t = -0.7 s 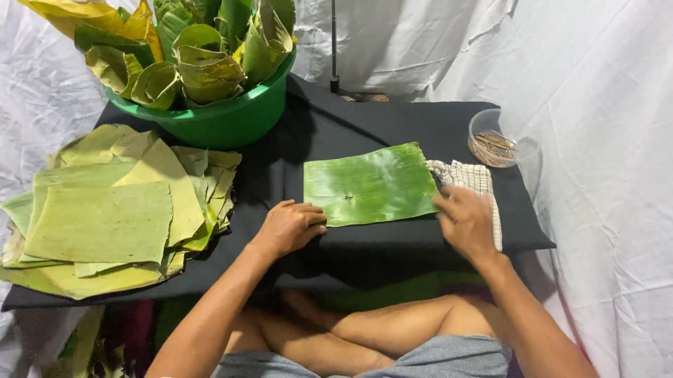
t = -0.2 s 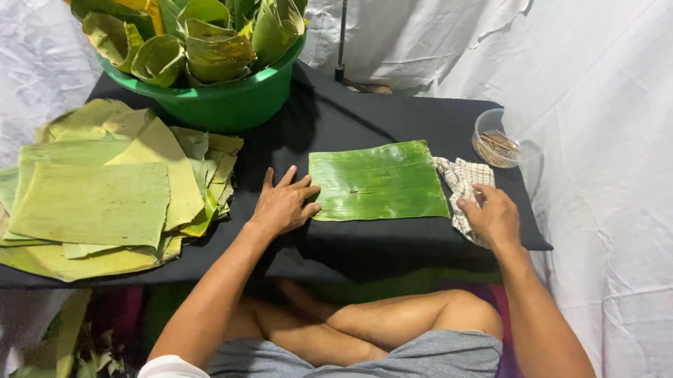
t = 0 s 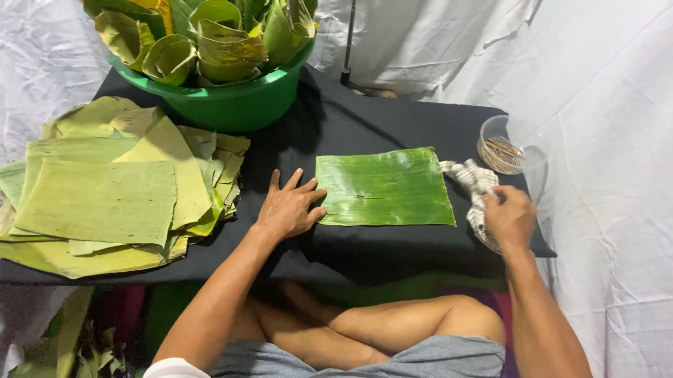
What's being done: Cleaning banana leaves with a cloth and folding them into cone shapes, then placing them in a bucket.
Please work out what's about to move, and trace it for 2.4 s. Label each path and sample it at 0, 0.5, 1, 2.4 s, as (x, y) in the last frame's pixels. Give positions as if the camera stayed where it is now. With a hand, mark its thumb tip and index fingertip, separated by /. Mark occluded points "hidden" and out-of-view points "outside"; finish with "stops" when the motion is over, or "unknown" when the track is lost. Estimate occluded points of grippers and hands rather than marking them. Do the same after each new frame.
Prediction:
white checkered cloth: (476, 195) (352, 184) (386, 174) (430, 181)
right hand: (489, 199)/(494, 194) (359, 180)/(360, 176) (369, 175)/(371, 158) (430, 178)/(420, 165)

